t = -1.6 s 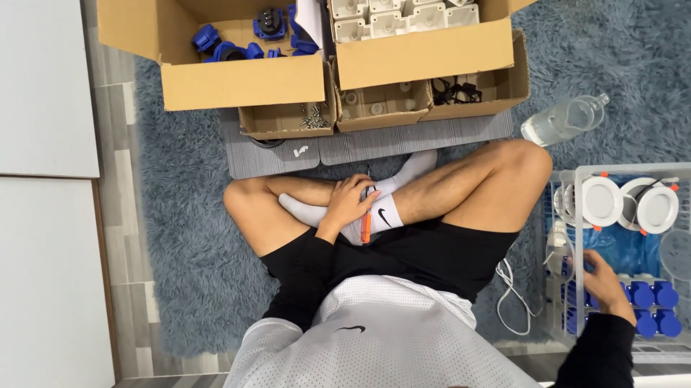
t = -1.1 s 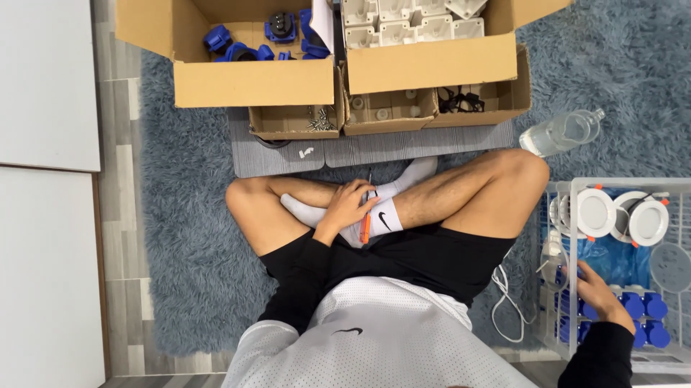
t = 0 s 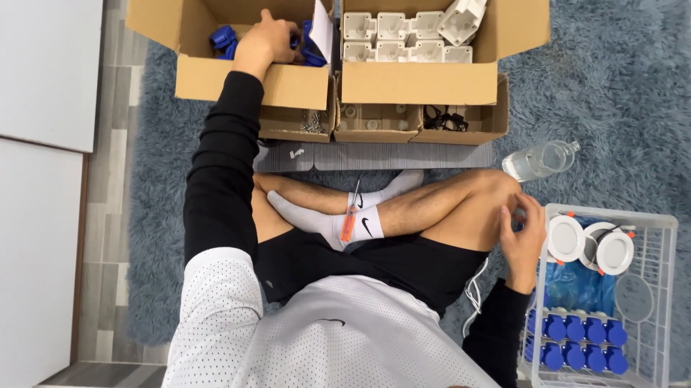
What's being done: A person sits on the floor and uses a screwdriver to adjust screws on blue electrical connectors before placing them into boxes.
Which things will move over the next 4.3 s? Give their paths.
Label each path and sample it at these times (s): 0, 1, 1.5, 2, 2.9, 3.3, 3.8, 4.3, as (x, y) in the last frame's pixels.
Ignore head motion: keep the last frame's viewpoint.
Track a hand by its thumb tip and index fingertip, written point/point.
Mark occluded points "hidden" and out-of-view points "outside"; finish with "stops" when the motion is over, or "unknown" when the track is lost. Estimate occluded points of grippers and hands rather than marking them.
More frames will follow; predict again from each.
blue connector with black terminal core: (294, 41) (295, 31) (331, 119) (357, 179) (370, 169) stops
black rubber gasket: hidden hidden hidden (460, 124) (413, 172) (380, 200) (374, 181) (372, 165)
left hand: (294, 60)/(296, 32) (295, 42)/(290, 21) (325, 130)/(330, 97) (374, 188)/(362, 167) (387, 191)/(376, 171) (366, 202)/(372, 204) (359, 176)/(368, 178) (356, 167)/(367, 170)
right hand: (502, 208)/(516, 195) (449, 125)/(447, 132) (443, 121)/(460, 131) (481, 124)/(472, 120) (431, 176)/(428, 168) (391, 205)/(389, 197) (387, 183)/(385, 180) (382, 173)/(380, 170)

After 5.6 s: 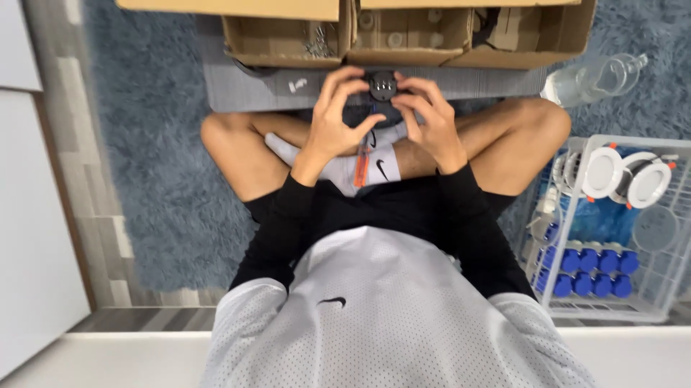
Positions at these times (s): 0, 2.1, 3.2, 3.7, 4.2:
blue connector with black terminal core: (382, 86) (352, 134) (355, 146) (385, 164) (383, 164)
black rubber gasket: (382, 89) (352, 138) hidden hidden hidden
white plastic connector housing: hidden hidden (400, 145) (405, 166) (401, 169)
left hand: (384, 115)/(368, 86) (365, 163)/(335, 118) (371, 170)/(350, 122) (390, 182)/(392, 152) (388, 181)/(388, 139)

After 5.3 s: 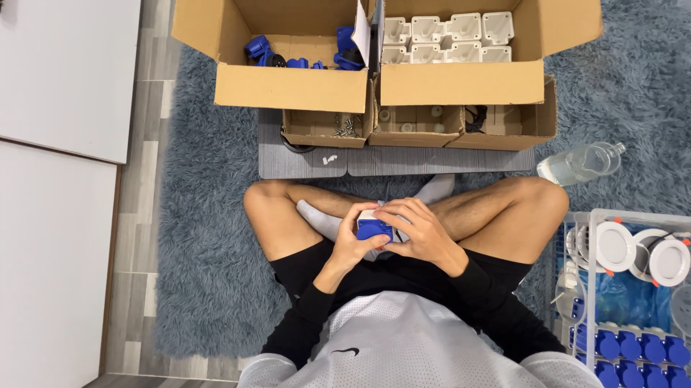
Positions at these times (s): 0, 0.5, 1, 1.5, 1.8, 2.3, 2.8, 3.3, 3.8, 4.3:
blue connector with black terminal core: (374, 230) (366, 228) (371, 229) (370, 230) (364, 226) (351, 209) (352, 209) (361, 214) (391, 226) (395, 225)
white plastic connector housing: (370, 217) (369, 215) (375, 216) (372, 217) (370, 215) (367, 201) (366, 198) (371, 202) (389, 209) (398, 210)
small white threaded cap: hidden hidden hidden hidden hidden (408, 184) (389, 204) (390, 207) hidden hidden
left hand: (390, 239)/(378, 205) (386, 237)/(372, 207) (392, 240)/(377, 206) (389, 239)/(373, 206) (381, 231)/(369, 206) (364, 205)/(361, 186) (360, 203)/(362, 186) (375, 211)/(369, 190) (409, 229)/(392, 199) (410, 231)/(401, 201)
right hand: (376, 237)/(375, 214) (383, 242)/(374, 208) (408, 123)/(417, 131) (395, 120)/(413, 129) (412, 127)/(403, 120) (404, 190)/(413, 178) (390, 209)/(389, 201) (392, 210)/(390, 208) (404, 200)/(401, 215) (414, 199)/(399, 221)

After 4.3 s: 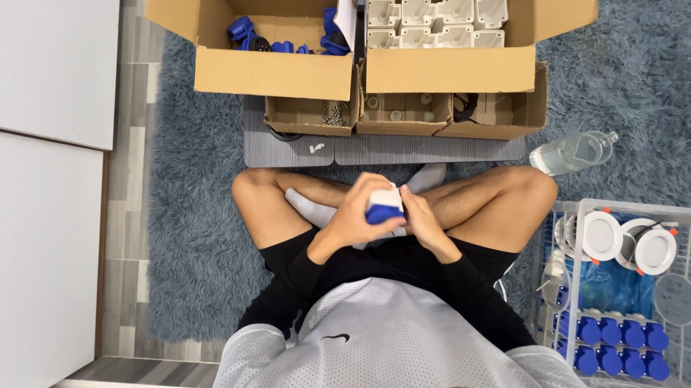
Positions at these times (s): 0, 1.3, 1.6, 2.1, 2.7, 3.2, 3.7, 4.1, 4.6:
blue connector with black terminal core: (383, 213) (380, 161) (382, 161) (383, 153) (383, 153) (383, 153) (383, 153) (383, 153) (387, 146)
white plastic connector housing: (385, 198) (376, 171) (376, 170) (381, 163) (381, 163) (381, 163) (381, 163) (381, 163) (385, 157)
orange-handled screwdriver: hidden (484, 178) (384, 126) (381, 118) (451, 170) (454, 175) (453, 173) (465, 161) (483, 99)
small metal screw: hidden hidden hidden hidden (336, 145) (340, 159) (338, 164) (353, 169) (409, 131)
left hand: (400, 219)/(391, 188) (399, 182)/(378, 145) (401, 180)/(381, 146) (399, 181)/(373, 141) (346, 149)/(333, 124) (344, 161)/(340, 157) (333, 164)/(328, 161) (352, 169)/(345, 168) (402, 166)/(386, 139)
right hand: (405, 186)/(389, 209) (529, 179)/(553, 166) (407, 134)/(421, 123) (388, 124)/(397, 111) (485, 181)/(506, 172) (493, 182)/(509, 172) (492, 177)/(509, 164) (482, 161)/(523, 134) (507, 96)/(581, 72)

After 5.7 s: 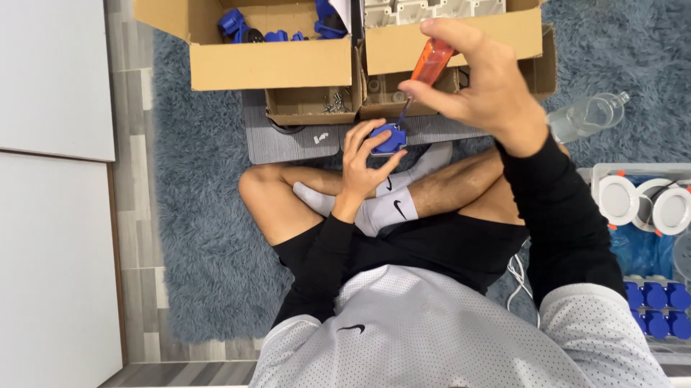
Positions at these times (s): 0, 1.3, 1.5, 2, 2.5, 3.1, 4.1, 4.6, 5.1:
orange-handled screwdriver: (424, 73) (424, 77) (422, 78) (419, 80) (421, 82) (418, 90) stops
right hand: (406, 83)/(428, 22) (439, 84)/(408, 19) (426, 89)/(413, 29) (390, 85)/(398, 29) (393, 94)/(402, 45) (422, 105)/(403, 56) (397, 96)/(399, 52) (439, 105)/(408, 34) (388, 88)/(401, 47)

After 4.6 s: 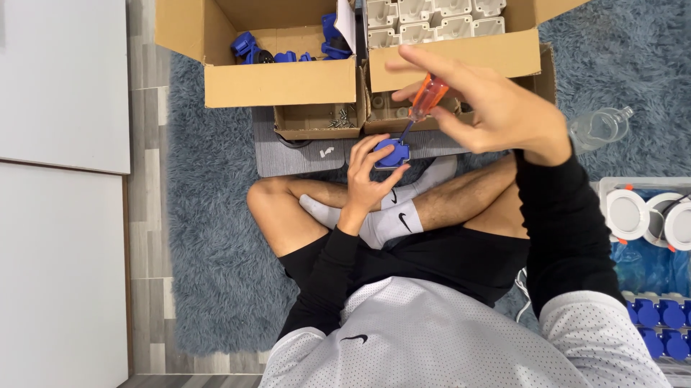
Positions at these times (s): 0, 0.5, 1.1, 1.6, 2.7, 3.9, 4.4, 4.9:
orange-handled screwdriver: (423, 105) (420, 105) (418, 115) (390, 103) (398, 104) (452, 115) (445, 121) (491, 107)
small metal screw: hidden hidden hidden hidden (326, 119) (325, 131) (330, 136) (385, 148)
left hand: (406, 167)/(392, 148) (407, 168)/(393, 149) (406, 166)/(391, 147) (406, 164)/(393, 144) (329, 122)/(313, 107) (321, 133)/(319, 127) (324, 137)/(322, 131) (386, 171)/(372, 141)
right hand: (441, 119)/(408, 53) (391, 103)/(404, 65) (409, 132)/(412, 89) (396, 110)/(413, 79) (406, 103)/(425, 79) (482, 111)/(512, 89) (469, 119)/(502, 95) (511, 106)/(586, 71)

